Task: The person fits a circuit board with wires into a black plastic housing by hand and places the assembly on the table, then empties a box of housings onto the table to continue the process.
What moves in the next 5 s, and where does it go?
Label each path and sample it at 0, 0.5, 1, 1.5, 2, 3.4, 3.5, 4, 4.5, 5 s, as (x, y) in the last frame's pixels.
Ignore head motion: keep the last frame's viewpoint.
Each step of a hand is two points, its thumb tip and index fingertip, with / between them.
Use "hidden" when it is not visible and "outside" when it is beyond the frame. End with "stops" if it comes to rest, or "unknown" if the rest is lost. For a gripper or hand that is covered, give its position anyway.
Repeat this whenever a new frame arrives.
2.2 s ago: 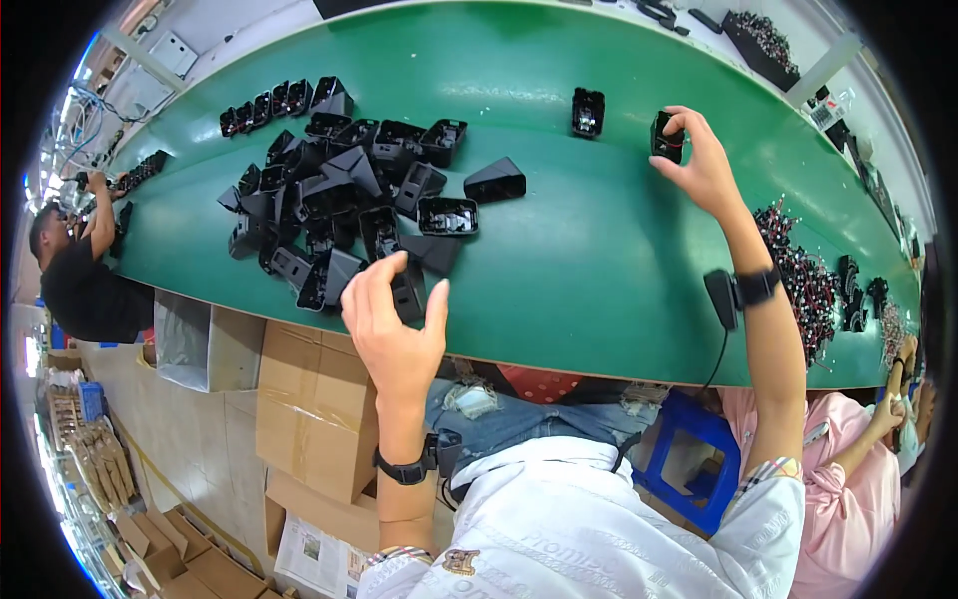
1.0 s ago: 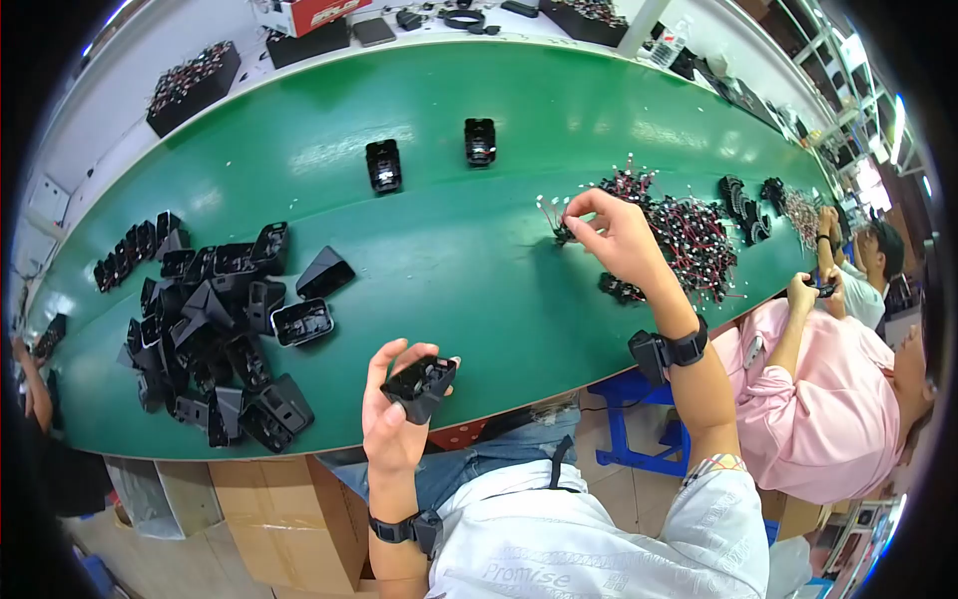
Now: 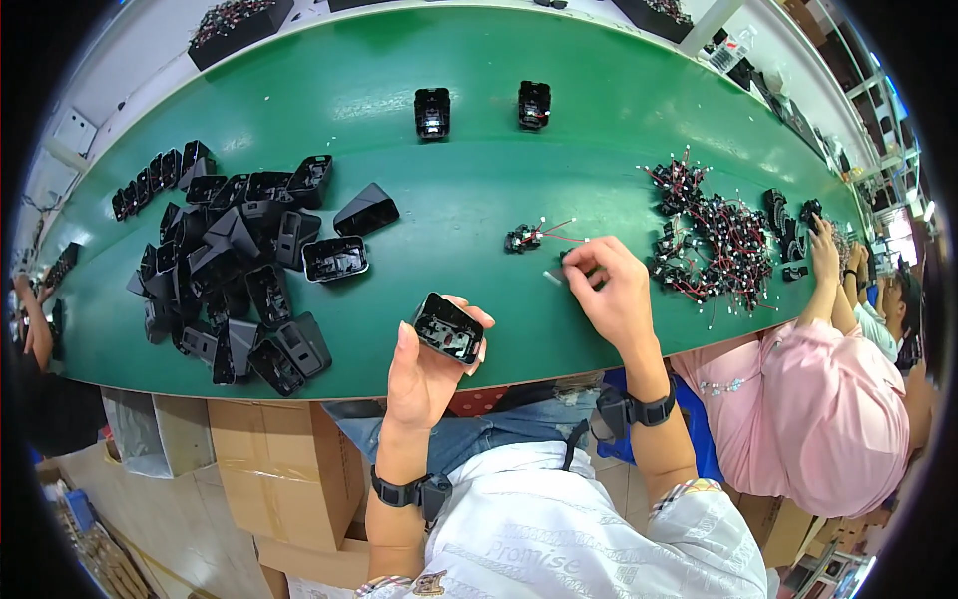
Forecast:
black plastic housing: (448, 328) (449, 332) (479, 363) (490, 361) (498, 339) (505, 106) stops
black plastic housing: (335, 259) (335, 259) (335, 259) (335, 259) (335, 259) (420, 309) (418, 309) (413, 308) (408, 307) (444, 338)
small circuit board with wires: (576, 270) (557, 304) (491, 383) (487, 385) (497, 349) hidden hidden hidden hidden hidden
small circuit board with wires: hidden hidden hidden hidden hidden hidden hidden (509, 260) (578, 261) (523, 333)
left hand: (393, 321)/(460, 299) (392, 321)/(463, 302) (432, 334)/(488, 329) (444, 336)/(493, 328) (437, 323)/(466, 286) (395, 327)/(409, 311) (403, 330)/(410, 308) (474, 276)/(471, 239) (507, 265)/(508, 219) (469, 363)/(431, 295)
right hand: (570, 273)/(571, 261) (565, 305)/(572, 296) (511, 393)/(515, 401) (503, 396)/(504, 403) (502, 369)/(505, 314) (538, 264)/(541, 213) (517, 267)/(517, 212) (509, 270)/(508, 248) (578, 268)/(579, 255) (533, 343)/(532, 334)

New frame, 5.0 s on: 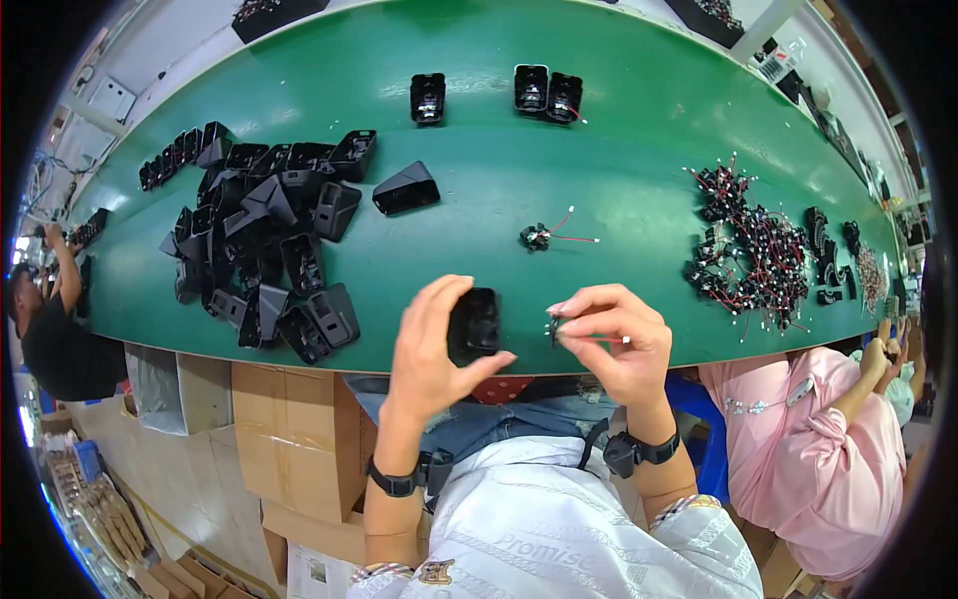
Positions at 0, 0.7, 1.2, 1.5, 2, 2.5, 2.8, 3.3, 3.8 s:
black plastic housing: (477, 322) (509, 365) (510, 364) (500, 362) (527, 302) (602, 104) (579, 95) (559, 93) (559, 93)
black plastic housing: (406, 190) (406, 190) (406, 190) (406, 190) (406, 190) (406, 190) (429, 199) hidden hidden
small circuit board with wires: (557, 325) (510, 385) (509, 378) (498, 371) hidden hidden hidden hidden hidden
small circuit board with wires: (534, 237) (534, 237) (534, 237) (534, 237) (534, 237) (534, 237) (534, 237) (534, 237) (546, 253)
left hand: (499, 350)/(469, 277) (546, 409)/(514, 312) (544, 394)/(515, 311) (538, 385)/(503, 305) (549, 325)/(531, 242) (455, 219)/(428, 152) (451, 223)/(441, 178) (495, 267)/(511, 227) (534, 270)/(546, 236)
right hand: (566, 336)/(566, 327) (533, 400)/(525, 397) (533, 388)/(529, 386) (540, 391)/(536, 361) (529, 360)/(542, 245) (585, 137)/(603, 81) (568, 117)/(584, 70) (539, 267)/(549, 213) (543, 269)/(548, 248)

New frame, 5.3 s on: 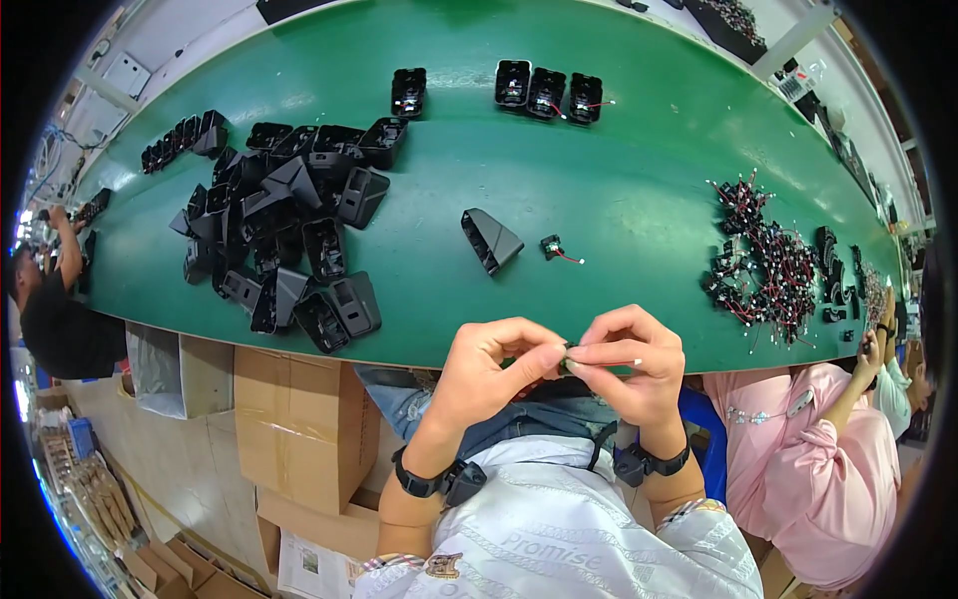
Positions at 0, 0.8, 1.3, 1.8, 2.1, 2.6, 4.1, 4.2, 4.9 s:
black plastic housing: (491, 240) (541, 322) (526, 359) (522, 379) (526, 368) (527, 342) (553, 106) stops
black plastic housing: (355, 304) (355, 304) (355, 304) (355, 304) (355, 304) (355, 304) (495, 331) (498, 331) (503, 342)
small circuit board with wires: (567, 359) (562, 347) (573, 361) (529, 397) (531, 383) (534, 343) hidden hidden hidden
small circuit board with wires: (552, 247) (552, 247) (552, 247) (552, 247) (552, 247) (552, 247) (563, 319) (556, 340) (523, 369)
left hand: (552, 354)/(551, 335) (540, 364)/(549, 289) (458, 324)/(554, 326) (479, 291)/(539, 328) (476, 308)/(524, 337) (456, 286)/(524, 295) (451, 329)/(461, 279) (452, 331)/(463, 280) (468, 337)/(475, 302)
right hand: (574, 365)/(575, 351) (568, 348)/(574, 341) (585, 363)/(598, 358) (548, 400)/(549, 400) (547, 392)/(543, 389) (547, 366)/(562, 323) (563, 324)/(564, 316) (554, 339)/(557, 331) (529, 374)/(536, 365)

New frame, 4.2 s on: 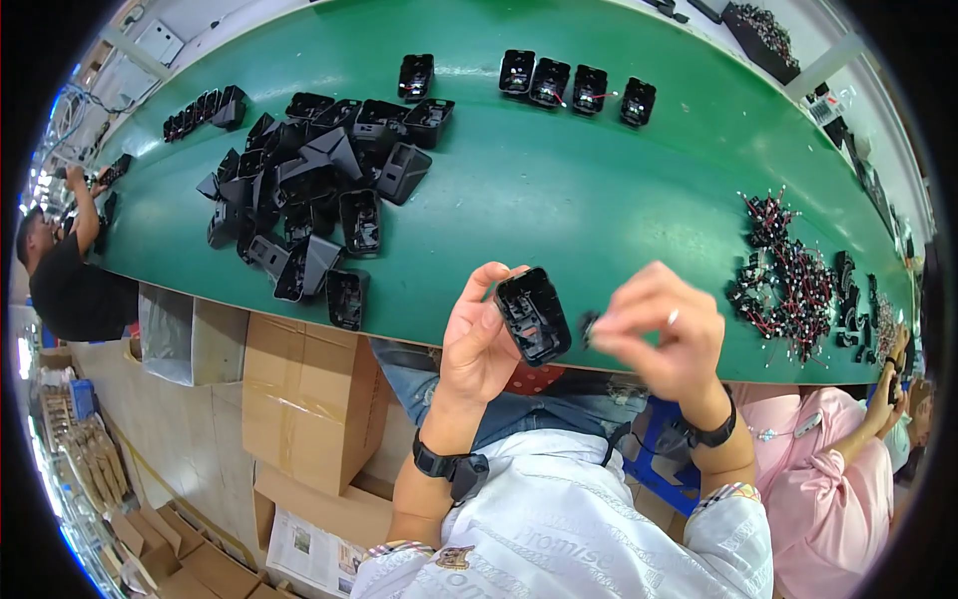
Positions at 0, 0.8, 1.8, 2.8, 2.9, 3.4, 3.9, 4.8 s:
black plastic housing: (533, 316) (539, 326) (554, 341) (567, 330) (569, 332) (560, 333) (608, 262) (604, 95)
black plastic housing: (346, 298) (346, 298) (346, 298) (346, 298) (346, 298) (346, 298) (346, 298) (408, 302)
small circuit board with wires: (591, 328) (554, 356) (552, 364) (566, 347) (567, 348) (551, 344) hidden hidden
left hand: (485, 313)/(497, 264) (502, 319)/(510, 285) (521, 316)/(533, 295) (537, 312)/(550, 295) (536, 311)/(548, 294) (523, 309)/(535, 291) (457, 319)/(457, 291) (429, 304)/(390, 279)
right hand: (588, 328)/(593, 319) (558, 362)/(568, 353) (554, 373)/(559, 360) (568, 354)/(579, 357) (566, 356)/(579, 359) (565, 385)/(591, 330) (602, 300)/(619, 254) (749, 215)/(766, 189)

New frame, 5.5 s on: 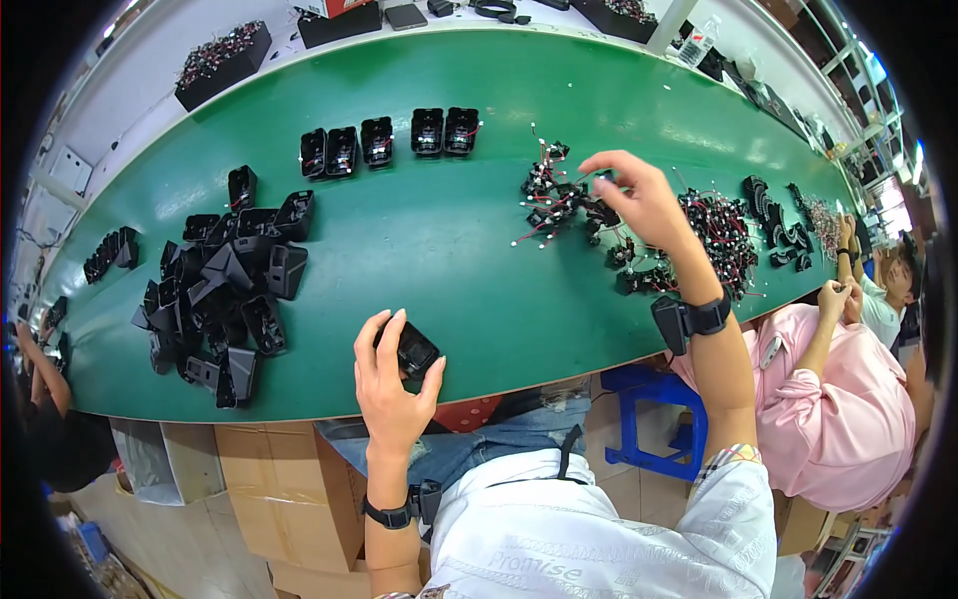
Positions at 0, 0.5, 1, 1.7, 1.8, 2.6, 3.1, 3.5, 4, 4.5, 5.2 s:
black plastic housing: (410, 352) (406, 351) (425, 356) (470, 363) (466, 362) (461, 378) (463, 378) (462, 380) (465, 379) (454, 372) (467, 124)
small circuit board with wires: hidden (625, 276) (608, 278) (499, 359) (496, 363) (494, 387) (476, 378) (489, 382) (479, 390) (451, 382) hidden
left hand: (432, 361)/(397, 312) (431, 363)/(387, 314) (443, 371)/(398, 318) (474, 388)/(458, 319) (477, 388)/(454, 319) (488, 414)/(446, 338) (491, 412)/(444, 339) (492, 412)/(441, 340) (488, 408)/(444, 344) (480, 402)/(430, 329) (308, 281)/(281, 244)
right hand: (597, 185)/(586, 170) (615, 254)/(617, 238) (595, 273)/(603, 266) (491, 361)/(491, 334) (487, 360)/(485, 350) (496, 390)/(501, 390) (490, 379)/(484, 371) (492, 384)/(496, 371) (485, 396)/(488, 383) (480, 412)/(465, 373) (459, 148)/(461, 93)

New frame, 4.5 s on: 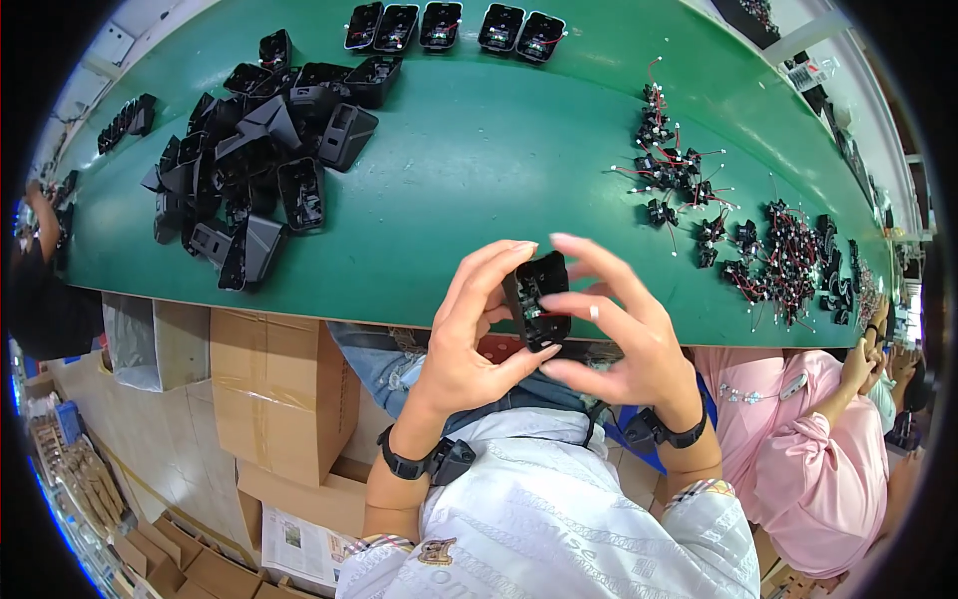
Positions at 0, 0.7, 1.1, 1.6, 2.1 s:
black plastic housing: (539, 301) (601, 47) (574, 51) stops
black plastic housing: (346, 136) (360, 130) (397, 143) (502, 233) (457, 243)
small circuit board with wires: hidden hidden hidden (639, 91) (599, 191)
left hand: (552, 344)/(528, 243) (375, 154)/(354, 104) (393, 178)/(397, 119) (497, 254)/(514, 205) (431, 248)/(443, 198)
right hand: (549, 355)/(550, 305) (583, 67)/(600, 16) (582, 59)/(596, 19) (626, 99)/(620, 85) (571, 198)/(578, 176)

